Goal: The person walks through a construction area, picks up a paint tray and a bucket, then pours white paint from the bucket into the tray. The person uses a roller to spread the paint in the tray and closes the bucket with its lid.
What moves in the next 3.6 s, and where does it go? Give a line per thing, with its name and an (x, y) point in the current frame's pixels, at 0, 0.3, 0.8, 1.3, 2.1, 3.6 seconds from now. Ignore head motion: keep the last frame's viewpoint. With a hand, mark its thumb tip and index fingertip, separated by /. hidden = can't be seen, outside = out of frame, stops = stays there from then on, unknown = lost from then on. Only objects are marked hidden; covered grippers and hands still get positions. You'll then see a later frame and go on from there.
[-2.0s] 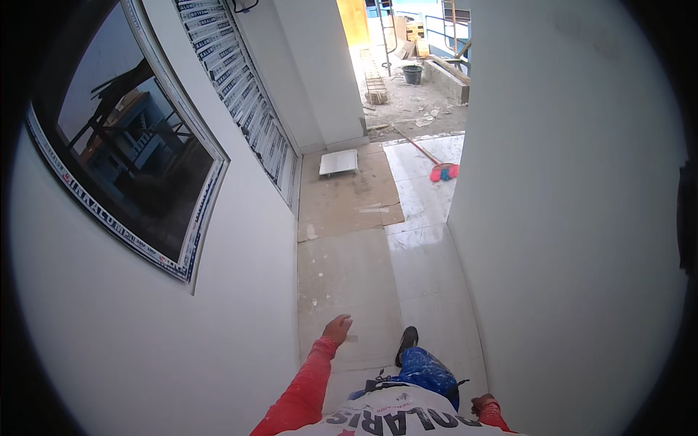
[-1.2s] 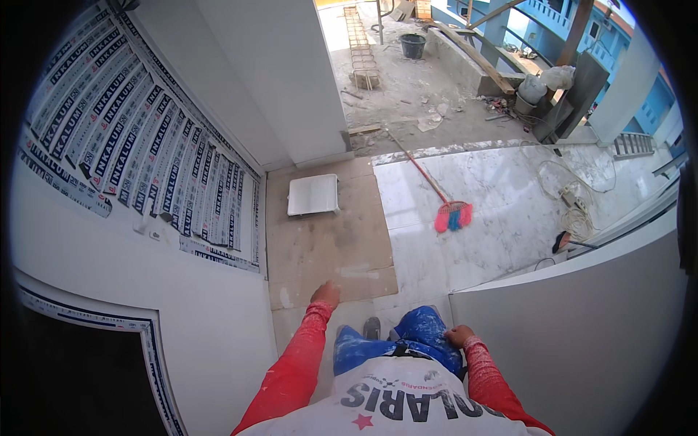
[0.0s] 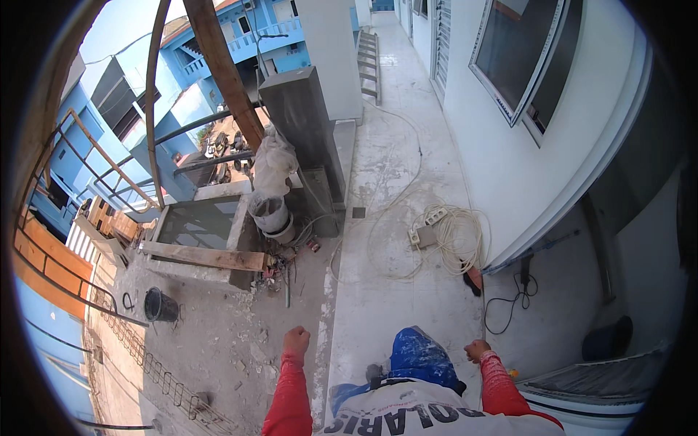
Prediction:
long grey hoist rope: (260, 54) (260, 54) (260, 54) (260, 54) (283, 59) (326, 46)
left hand: (300, 335)/(299, 335) (337, 230)/(334, 233) (340, 202)/(339, 204) (357, 95)/(360, 98) (261, 16)/(257, 19) (316, 95)/(316, 101)
right hand: (462, 349)/(463, 351) (458, 315)/(459, 312) (424, 125)/(427, 129) (441, 129)/(442, 132) (356, 69)/(358, 70) (306, 31)/(308, 33)

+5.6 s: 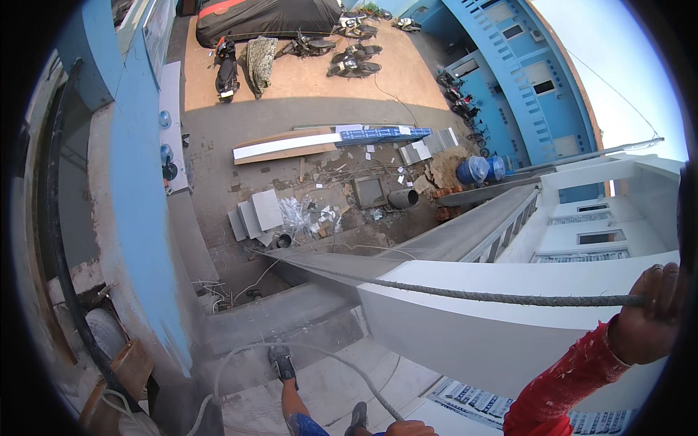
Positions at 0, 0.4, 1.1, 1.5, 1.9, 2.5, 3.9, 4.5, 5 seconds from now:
long grey hoist rope: (491, 298) (532, 319) (482, 390) (483, 281) (463, 259) (352, 283) hidden hidden hidden
left hand: outside outside/(407, 414) (366, 435)/(356, 428) outside outside outside outside unknown

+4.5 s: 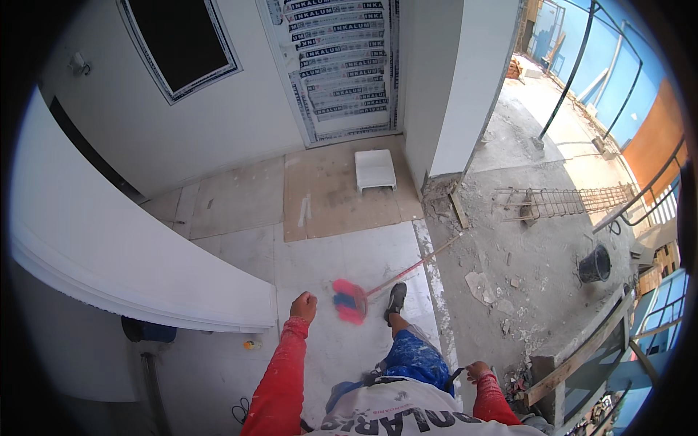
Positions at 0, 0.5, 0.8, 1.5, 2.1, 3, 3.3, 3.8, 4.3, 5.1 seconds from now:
white paint tray: (375, 169) (375, 169) (375, 169) (377, 166) (371, 163) (280, 175) (243, 181) (226, 192) stops
left hand: (314, 299)/(315, 303) (314, 280)/(315, 291) (327, 208)/(325, 214) (362, 184)/(358, 186) (354, 186)/(354, 186) (283, 204)/(281, 203) (246, 210)/(244, 210) (222, 216)/(222, 215) (201, 219)/(205, 225) (119, 219)/(122, 225)
right hand: (464, 367)/(464, 371) (417, 166)/(415, 169) (404, 169)/(406, 173) (399, 180)/(401, 182) (394, 175)/(394, 175) (311, 169)/(308, 170) (268, 176)/(266, 176) (244, 194)/(245, 193) (234, 178)/(239, 178) (111, 188)/(112, 189)

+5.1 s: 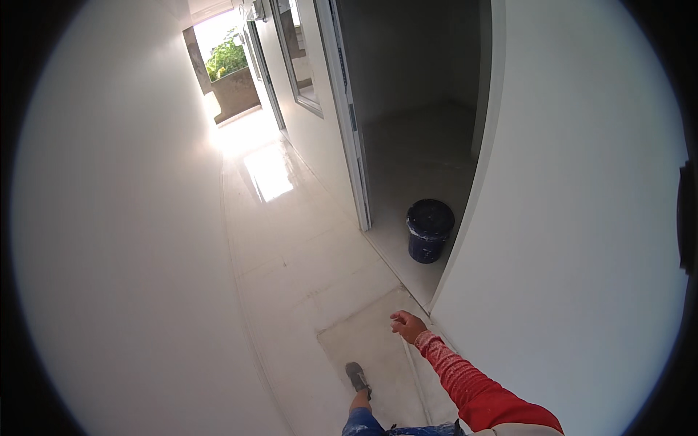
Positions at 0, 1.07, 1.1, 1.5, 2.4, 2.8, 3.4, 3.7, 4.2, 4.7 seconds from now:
dark blue paint bucket: (429, 240) (429, 240) (429, 240) (429, 223) (426, 231) (429, 227) (415, 236) (399, 254) (364, 380) outside
round dark blue bucket lid: (431, 217) (431, 217) (431, 217) (431, 217) (431, 217) (433, 211) (417, 215) (403, 226) (371, 375) outside
left hand: (350, 420)/(344, 419) (303, 287)/(298, 299) (302, 282)/(297, 294) (309, 256)/(305, 267) (321, 228)/(316, 235) (326, 218)/(322, 224) (333, 202)/(330, 205) (361, 214)/(359, 216) (403, 276)/(401, 275) (464, 362)/(461, 359)
right hand: (394, 327)/(394, 321) (450, 245)/(445, 253) (454, 245)/(446, 252) (449, 226)/(457, 232) (445, 230)/(452, 237) (451, 222)/(455, 227) (403, 230)/(410, 237) (400, 244)/(401, 252) (368, 370)/(360, 377) outside

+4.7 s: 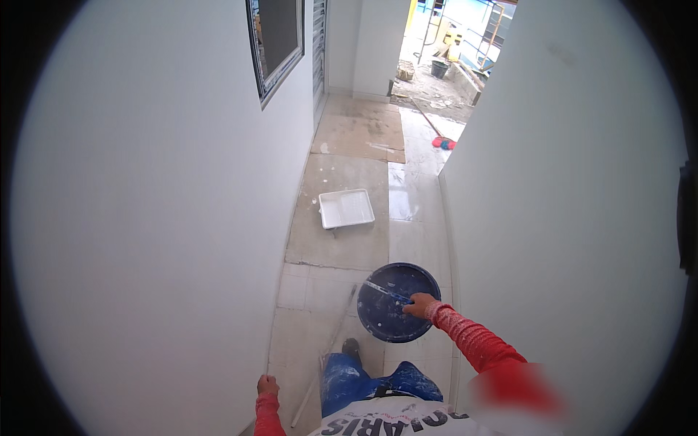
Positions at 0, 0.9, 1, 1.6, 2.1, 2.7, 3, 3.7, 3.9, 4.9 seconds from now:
dark blue paint bucket: (399, 304) (378, 249) (378, 251) (384, 258) (384, 258) (384, 258) (387, 267) (374, 246) stops
round dark blue bucket lid: (399, 302) (381, 228) (378, 239) (390, 238) (340, 247) (317, 263) stops
left hand: (276, 376)/(276, 379) (379, 255)/(375, 260) (363, 249)/(357, 253) (356, 258)/(362, 263) (323, 261)/(317, 265) (312, 283)/(305, 283) (324, 285)/(318, 288) (388, 241)/(380, 248) (388, 238)/(382, 245) (394, 240)/(385, 233)
right hand: (407, 308)/(414, 304) (388, 217)/(391, 220) (394, 203)/(398, 203) (412, 199)/(409, 207) (385, 202)/(383, 209) (375, 227)/(377, 231) (377, 225)/(381, 227) (387, 207)/(388, 210) (383, 206)/(380, 206) (386, 215)/(382, 220)

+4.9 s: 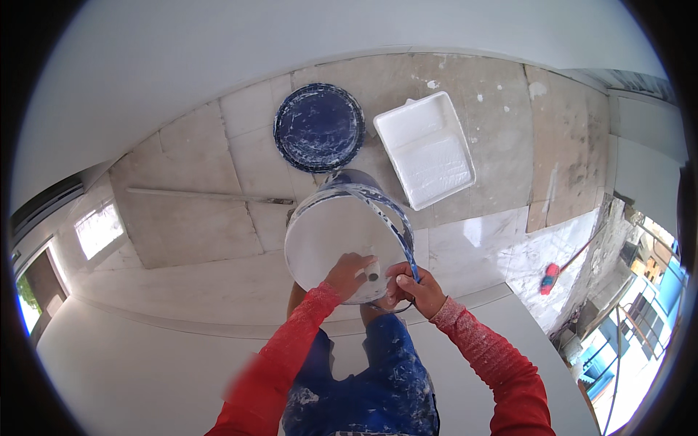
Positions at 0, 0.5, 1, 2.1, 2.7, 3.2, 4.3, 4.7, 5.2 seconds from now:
white paint tray: (424, 150) (424, 150) (424, 150) (399, 154) (455, 166) (482, 196) (427, 222) (404, 224) (387, 238)
left hand: (364, 276)/(376, 257) (368, 279)/(379, 259) (378, 272)/(387, 256) (362, 285)/(360, 284) (346, 303)/(346, 301) (389, 330)/(387, 321) (318, 353)/(317, 345) (364, 342)/(384, 333) (360, 335)/(399, 323)
right hand: (392, 283)/(388, 267) (382, 300)/(369, 279) (428, 263)/(429, 256) (451, 193)/(450, 181) (518, 219)/(519, 199) (573, 272)/(570, 244) (474, 323)/(473, 299) (426, 351)/(433, 334) (381, 362)/(392, 348)

